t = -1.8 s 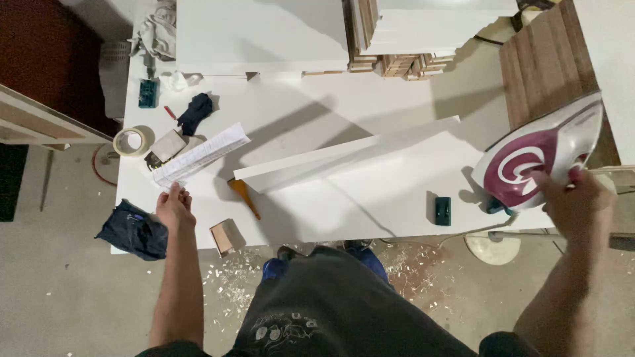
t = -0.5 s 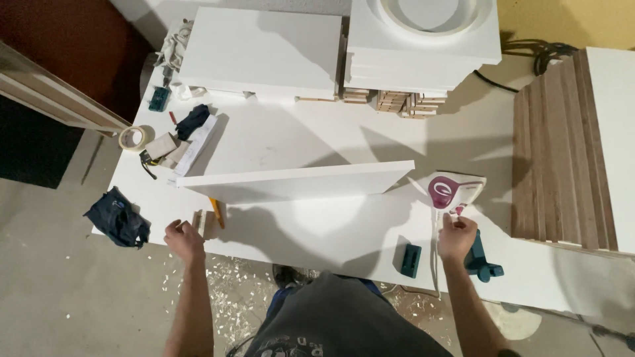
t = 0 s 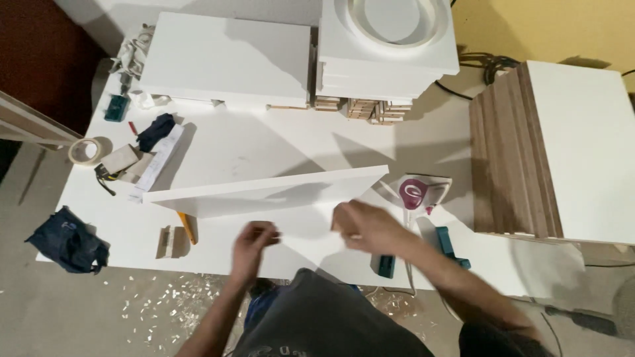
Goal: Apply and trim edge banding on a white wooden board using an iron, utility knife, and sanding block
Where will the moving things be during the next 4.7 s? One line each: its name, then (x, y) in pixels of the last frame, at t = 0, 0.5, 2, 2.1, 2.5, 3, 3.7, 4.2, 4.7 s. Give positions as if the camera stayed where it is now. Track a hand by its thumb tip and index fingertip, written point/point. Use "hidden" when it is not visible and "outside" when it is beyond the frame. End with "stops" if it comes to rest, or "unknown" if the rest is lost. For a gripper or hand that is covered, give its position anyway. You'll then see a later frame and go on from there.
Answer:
white wooden board: (270, 191) (268, 190) (264, 190) (282, 188) (280, 189) (274, 190) (279, 193) (295, 193) (272, 188)
small wooden block: (338, 220) (378, 164) (258, 176) (293, 171) (395, 161) (383, 168) (226, 186) (149, 195) (275, 180)
left hand: (275, 228)/(271, 227) (200, 208)/(182, 193) (204, 200)/(189, 195) (208, 201)/(192, 196) (199, 200)/(185, 195) (192, 204)/(178, 194) (209, 201)/(192, 193) (216, 201)/(209, 192) (206, 201)/(192, 194)
right hand: (341, 240)/(338, 207) (380, 181)/(387, 162) (256, 193)/(265, 173) (292, 186)/(296, 167) (395, 177)/(395, 158) (386, 185)/(381, 160) (228, 202)/(229, 176) (152, 209)/(154, 180) (275, 195)/(276, 169)

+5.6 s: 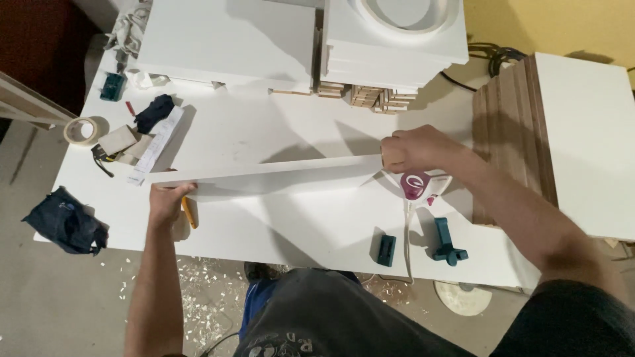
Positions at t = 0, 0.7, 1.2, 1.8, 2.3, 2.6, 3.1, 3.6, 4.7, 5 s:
white wooden board: (273, 176) (292, 181) (294, 176) (271, 177) (274, 175) (270, 177) (278, 179) (286, 179) (269, 181) (274, 180)
small wooden block: (387, 155) (203, 170) (159, 176) (371, 157) (373, 211) stops
teal T-shaped end cutter: (446, 243) (446, 243) (446, 243) (446, 243) (446, 243) (446, 243) (455, 254) (254, 234) (159, 199) (166, 191)
left hand: (198, 186)/(182, 175) (210, 187)/(194, 179) (209, 192)/(196, 175) (203, 189)/(187, 181) (198, 186)/(182, 174) (193, 188)/(176, 174) (184, 194)/(162, 174) (250, 272)/(226, 229) (151, 195)/(150, 173) (173, 192)/(170, 177)
right hand: (388, 177)/(392, 149) (198, 185)/(201, 162) (153, 192)/(157, 165) (367, 173)/(365, 151) (372, 217)/(377, 210) (395, 220)/(401, 219) (443, 240)/(450, 244) (269, 219)/(273, 218) (171, 209)/(168, 194) (173, 202)/(169, 186)

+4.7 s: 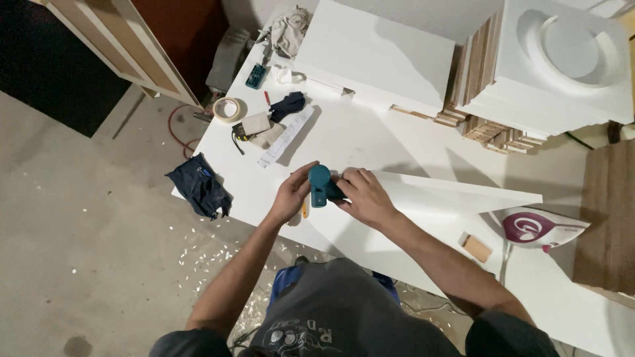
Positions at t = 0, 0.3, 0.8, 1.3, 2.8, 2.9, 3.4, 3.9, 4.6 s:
white wooden board: (422, 192) (420, 192) (420, 192) (419, 191) (415, 191) (408, 189) (404, 186) (415, 188) (408, 183)
teal T-shaped end cutter: (323, 185) (323, 179) (326, 167) (324, 166) (446, 179) (476, 164) (530, 172) (534, 185) (524, 193)
left hand: (314, 181)/(316, 161) (322, 181)/(322, 168) (322, 184)/(321, 172) (324, 152)/(315, 161) (444, 138)/(463, 136) (493, 128)/(499, 133) (571, 161)/(556, 156) (567, 180)/(555, 178) (501, 203)/(499, 181)
right hand: (332, 197)/(336, 184) (333, 191)/(336, 177) (339, 185)/(346, 163) (337, 184)/(343, 166) (505, 201)/(529, 181) (501, 203)/(514, 192) (491, 199)/(495, 196) (492, 200)/(496, 195) (524, 207)/(522, 202)

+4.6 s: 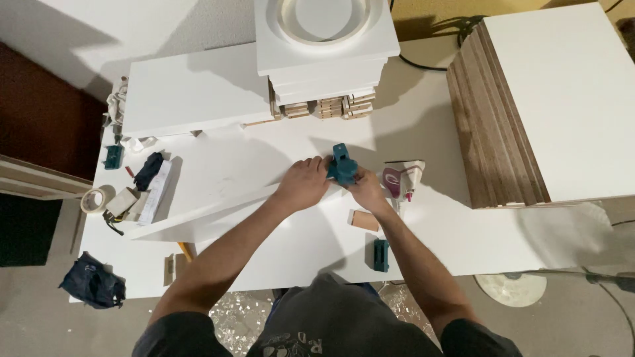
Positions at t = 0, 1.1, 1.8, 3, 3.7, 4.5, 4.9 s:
white wooden board: (240, 205) (223, 214) (225, 210) (256, 256) (276, 252) (266, 259) (267, 262)
teal T-shaped end cutter: (341, 167) (349, 167) (446, 245) (425, 247) stops
small teal rectangular edge trimmer: (381, 255) (381, 255) (381, 255) (381, 255) (381, 255) (352, 318) (223, 342)
left hand: (332, 184)/(324, 164) (337, 185)/(326, 145) (327, 177)/(336, 162) (194, 267)/(190, 256) (213, 271)/(211, 268) (269, 246)/(269, 210) (272, 257)/(274, 224)
right hand: (349, 180)/(349, 175) (350, 154)/(354, 149) (455, 242)/(461, 251) (362, 240)/(355, 243) (367, 258)/(368, 264) (358, 310)/(368, 306) (233, 339)/(241, 334)

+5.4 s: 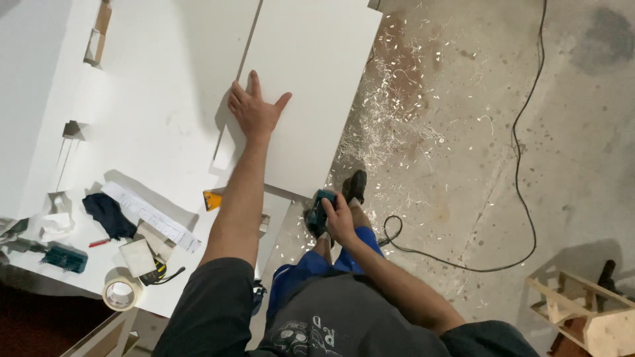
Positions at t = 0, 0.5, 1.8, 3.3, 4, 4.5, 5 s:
small teal rectangular edge trimmer: (322, 210) (325, 203) outside outside stops
sandpaper-wrapped sanding block: (264, 223) (264, 223) (264, 223) (260, 212) (304, 201) (319, 204) (318, 204)
left hand: (291, 95)/(252, 74) (291, 99)/(253, 74) (291, 98)/(258, 72) (234, 219)/(220, 220) (294, 245)/(293, 251) (313, 234)/(304, 213) (319, 226)/(320, 212)
right hand: (326, 199)/(327, 190) (326, 192)/(329, 186) outside (267, 229)/(269, 209) (304, 229)/(305, 204) (323, 221)/(329, 190) (317, 238)/(316, 216)

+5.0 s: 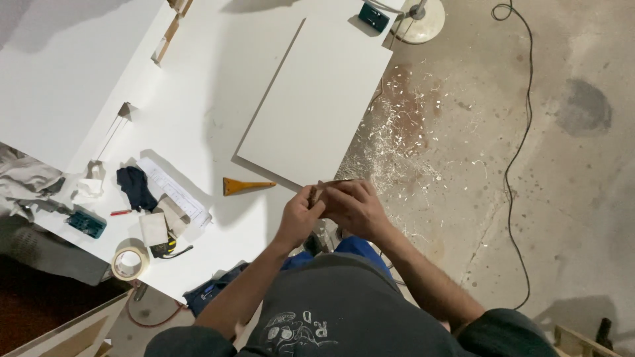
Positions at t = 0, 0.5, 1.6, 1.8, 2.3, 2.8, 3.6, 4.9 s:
white wooden board: (314, 106) (314, 106) (320, 96) (321, 99) (318, 100) (319, 101) (320, 102) (319, 94)
sandpaper-wrapped sanding block: (325, 191) (330, 180) (339, 172) (365, 114) (369, 99) (385, 64) (394, 48) (332, 174)
left hand: (327, 202)/(328, 191) (340, 189)/(335, 177) (342, 107)/(336, 84) (345, 114)/(338, 89) (345, 114)/(342, 90) (346, 115)/(348, 93) (346, 114)/(348, 94) (343, 109)/(345, 93)
right hand: (324, 212)/(325, 190) (328, 195)/(321, 179) (331, 188)/(337, 174) (358, 128)/(365, 115) (361, 113)/(369, 99) (378, 78)/(385, 65) (386, 62)/(393, 49) (321, 192)/(322, 182)

